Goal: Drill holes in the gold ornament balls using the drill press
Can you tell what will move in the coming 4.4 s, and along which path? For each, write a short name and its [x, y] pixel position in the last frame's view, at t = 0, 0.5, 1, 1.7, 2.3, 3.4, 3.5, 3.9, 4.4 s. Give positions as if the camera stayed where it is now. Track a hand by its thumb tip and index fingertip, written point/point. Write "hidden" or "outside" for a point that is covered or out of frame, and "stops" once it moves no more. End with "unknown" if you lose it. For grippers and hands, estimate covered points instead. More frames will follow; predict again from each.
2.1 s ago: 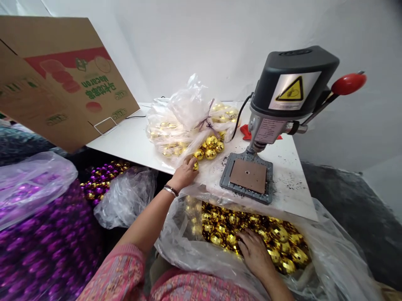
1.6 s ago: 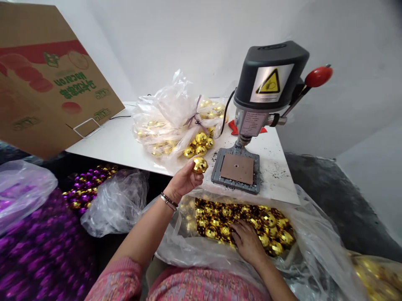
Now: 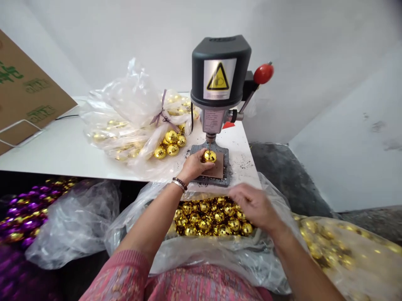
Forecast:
drill press lever with red knob: [263, 74] [263, 72] [258, 103] [253, 140] [273, 96] [271, 102] [270, 102] [270, 105] [268, 111]
gold ornament ball: [171, 137] [171, 137] [171, 137] [171, 137] [171, 137] [189, 151] [194, 153] [206, 155] [211, 157]
left hand: [214, 165]/[210, 151] [215, 165]/[211, 152] [216, 165]/[211, 151] [215, 164]/[211, 153] [214, 171]/[211, 156] [190, 149]/[192, 147] [197, 150]/[196, 149] [210, 157]/[203, 150] [215, 165]/[212, 150]
right hand: [231, 192]/[228, 196] [260, 36]/[254, 77] unknown

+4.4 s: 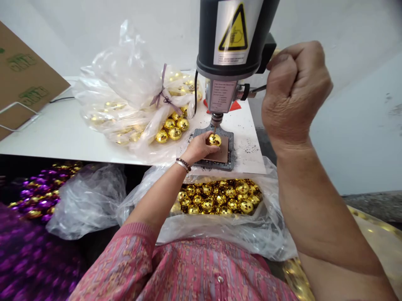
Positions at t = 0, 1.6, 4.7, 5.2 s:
drill press lever with red knob: [289, 80] [290, 80] hidden [272, 115]
gold ornament ball: [175, 134] [175, 134] [214, 141] [214, 141]
right hand: [290, 54]/[268, 66] [290, 63]/[267, 64] unknown

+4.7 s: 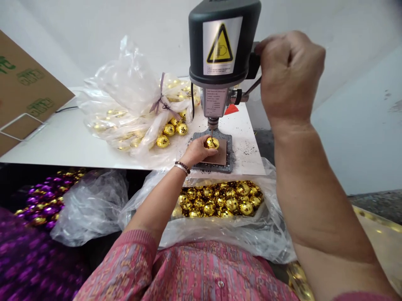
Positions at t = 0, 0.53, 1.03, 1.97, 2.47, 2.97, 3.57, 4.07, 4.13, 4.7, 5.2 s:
drill press lever with red knob: hidden [265, 118] [256, 126] [280, 72] [282, 74] [279, 44] [277, 45] [281, 61] [283, 70] [263, 118] [251, 130]
gold ornament ball: [182, 129] [182, 129] [182, 129] [182, 129] [188, 133] [193, 140] [208, 143] [212, 145] stops
left hand: [217, 152]/[214, 142] [217, 152]/[215, 141] [217, 152]/[215, 143] [176, 128]/[179, 126] [192, 132]/[185, 127] [197, 136]/[196, 132] [212, 148]/[211, 139] [216, 153]/[213, 136] stops

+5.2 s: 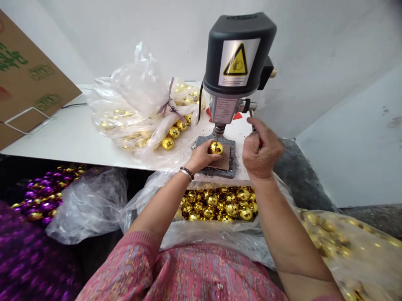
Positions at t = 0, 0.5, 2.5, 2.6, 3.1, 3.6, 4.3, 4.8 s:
drill press lever with red knob: [258, 138] [288, 93] [289, 55] [289, 56] [287, 59] [292, 87] [268, 132] [265, 135]
gold ornament ball: [216, 149] [213, 164] hidden hidden hidden hidden hidden hidden
gold ornament ball: [168, 144] [168, 144] [200, 147] [206, 147] [215, 149] stops
left hand: [220, 157]/[217, 142] [216, 172]/[216, 154] [205, 151]/[205, 143] [211, 152]/[209, 142] [216, 156]/[217, 144] [219, 158]/[219, 145] stops
right hand: [255, 132]/[247, 117] [284, 70]/[264, 70] [291, 38]/[289, 55] unknown

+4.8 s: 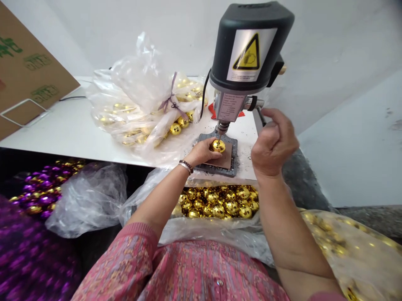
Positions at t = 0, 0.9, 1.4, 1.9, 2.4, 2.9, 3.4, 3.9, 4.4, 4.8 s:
drill press lever with red knob: [270, 134] [294, 96] [294, 99] [299, 87] [305, 74] [298, 98] [290, 112] [272, 132] [273, 130] [295, 86]
gold ornament ball: [175, 129] [176, 128] [191, 139] [208, 142] [216, 145] [216, 147] [218, 147] [218, 147] [218, 147] [209, 168]
left hand: [220, 156]/[220, 144] [176, 131]/[177, 119] [195, 140]/[196, 136] [215, 146]/[211, 143] [220, 152]/[217, 144] [218, 156]/[217, 140] [219, 156]/[218, 139] [219, 156]/[217, 139] [220, 156]/[219, 143] [209, 177]/[210, 161]
right hand: [273, 122]/[258, 108] [298, 71]/[270, 72] [296, 75]/[269, 76] unknown

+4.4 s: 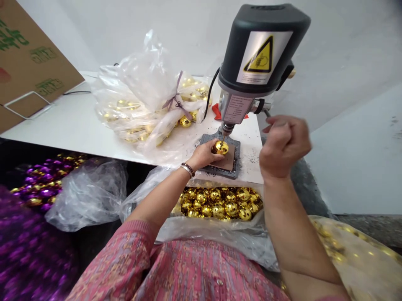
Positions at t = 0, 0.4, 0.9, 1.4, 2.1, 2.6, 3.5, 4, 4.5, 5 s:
drill press lever with red knob: [280, 134] [305, 90] [302, 98] [299, 104] [309, 62] [309, 64] [310, 66] [304, 85] [297, 106] [290, 128]
gold ornament ball: [220, 148] [211, 168] hidden hidden hidden hidden hidden hidden hidden hidden
gold ornament ball: [185, 121] [185, 121] [185, 118] [192, 130] [213, 145] [219, 147] [219, 145] [219, 144] [220, 147] [221, 147]
left hand: [222, 157]/[221, 143] [211, 178]/[212, 162] [186, 124]/[184, 119] [197, 135]/[195, 123] [218, 149]/[217, 138] [216, 155]/[222, 141] [224, 151]/[222, 146] [223, 150]/[222, 146] [223, 155]/[223, 146] [224, 155]/[223, 148]
right hand: [283, 117]/[265, 121] [308, 70]/[278, 86] [306, 74]/[279, 94] [306, 83]/[283, 105] [316, 35]/[296, 63] [324, 26]/[302, 60] [292, 41]/[297, 61] unknown

